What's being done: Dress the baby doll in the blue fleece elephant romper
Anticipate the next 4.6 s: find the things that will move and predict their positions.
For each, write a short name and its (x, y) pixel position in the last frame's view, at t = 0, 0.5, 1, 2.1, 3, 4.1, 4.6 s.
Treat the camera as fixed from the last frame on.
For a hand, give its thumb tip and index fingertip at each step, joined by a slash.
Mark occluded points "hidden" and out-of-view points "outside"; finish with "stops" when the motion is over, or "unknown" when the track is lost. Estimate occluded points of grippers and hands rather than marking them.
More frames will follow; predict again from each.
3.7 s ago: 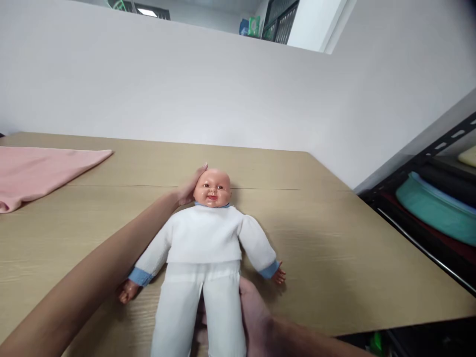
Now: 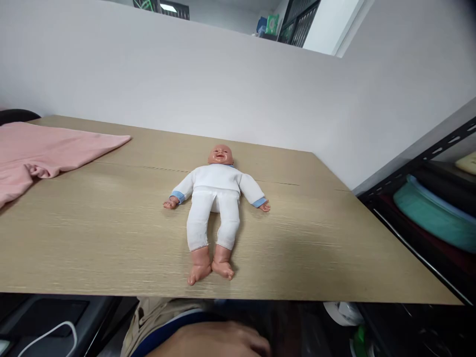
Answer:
blue fleece elephant romper: hidden hidden (232, 342) (215, 301) (207, 290) (188, 306) (197, 298)

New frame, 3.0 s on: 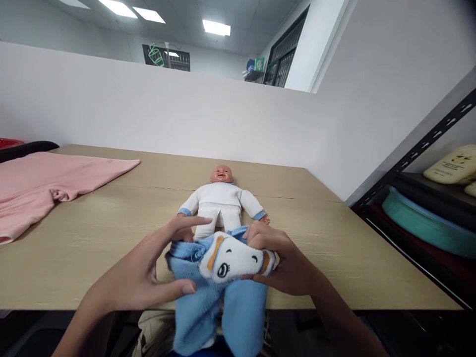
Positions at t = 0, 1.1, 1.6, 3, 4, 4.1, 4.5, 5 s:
blue fleece elephant romper: (221, 283) (206, 299) (212, 295) (211, 279) (215, 273) (215, 267) (212, 254) (211, 255)
left hand: (196, 279)/(206, 229) (193, 255)/(206, 234) (189, 266)/(203, 261) (193, 275)/(191, 277) (202, 275)/(205, 250) (201, 268)/(201, 248) (202, 253)/(202, 240) (200, 250)/(195, 246)
right hand: (236, 283)/(246, 266) (215, 321)/(193, 279) (221, 310)/(203, 275) (211, 279)/(207, 268) (224, 274)/(218, 257) (221, 270)/(220, 260) (213, 258)/(212, 241) (216, 250)/(214, 247)

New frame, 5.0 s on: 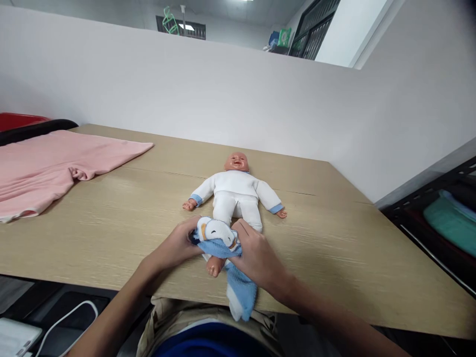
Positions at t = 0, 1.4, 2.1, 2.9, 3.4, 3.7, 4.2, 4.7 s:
blue fleece elephant romper: (225, 250) (225, 245) (229, 240) (256, 240) (251, 245) (254, 243) (253, 244) (254, 239)
right hand: (231, 244)/(229, 241) (219, 256)/(222, 235) (240, 221)/(237, 214) (284, 231)/(267, 237) (273, 266)/(279, 263) (273, 234)/(275, 246) (279, 246)/(270, 258) (270, 243)/(262, 236)

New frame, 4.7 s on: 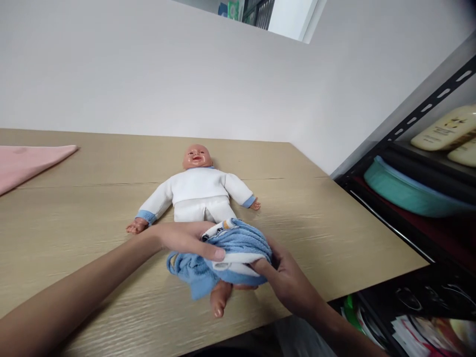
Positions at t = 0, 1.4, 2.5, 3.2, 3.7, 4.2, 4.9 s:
blue fleece elephant romper: (225, 257) (225, 268) (220, 242) (211, 233) (207, 222) (210, 229) (206, 217)
left hand: (228, 262)/(236, 259) (225, 269)/(227, 263) (202, 253)/(196, 241) (180, 222)/(181, 222) (184, 196)/(184, 205) (177, 197)/(182, 203) (176, 185)/(179, 195)
right hand: (245, 257)/(236, 246) (250, 271)/(250, 249) (231, 200)/(233, 207) (222, 203)/(223, 204) (221, 192)/(227, 201) (235, 202)/(227, 208) (223, 181)/(220, 183)

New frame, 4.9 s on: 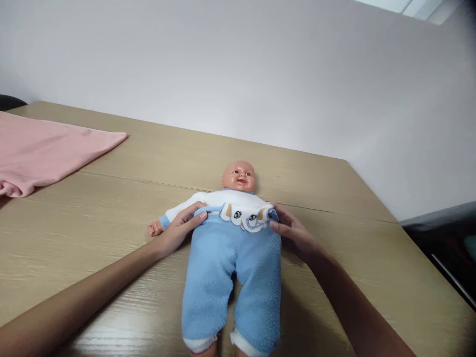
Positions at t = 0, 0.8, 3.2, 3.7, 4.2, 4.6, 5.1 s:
left hand: (208, 213)/(208, 219) (197, 215)/(197, 217) (217, 186)/(220, 188) (217, 194)/(217, 190) (212, 194)/(213, 193) (212, 187)/(210, 185) (268, 216)/(262, 212)
right hand: (264, 223)/(256, 216) (191, 208)/(180, 202) (228, 195)/(232, 198) (225, 196)/(226, 198) (244, 212)/(246, 212) (281, 228)/(284, 207) (304, 228)/(310, 215)

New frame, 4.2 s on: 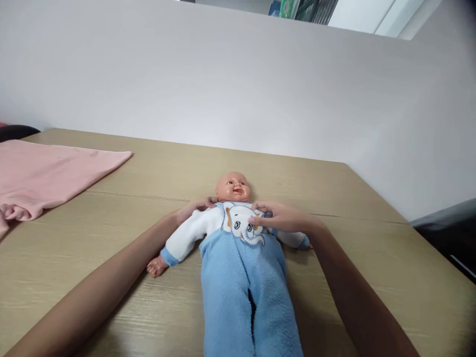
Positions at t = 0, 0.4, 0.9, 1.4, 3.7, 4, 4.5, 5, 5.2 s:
blue fleece elephant romper: (245, 276) (242, 270) (241, 273) (246, 273) (244, 275) (244, 276) (245, 278) (253, 312) (253, 287)
left hand: (215, 205)/(216, 205) (214, 198)/(213, 197) (272, 225)/(266, 221) (286, 231)/(274, 228) (252, 207)/(257, 206) (246, 206)/(251, 206) (270, 218)/(266, 212) (297, 243)/(301, 240) (222, 229)/(219, 226)
right hand: (247, 222)/(250, 221) (287, 236)/(288, 214) (310, 235)/(315, 221) (274, 233)/(282, 220) unknown

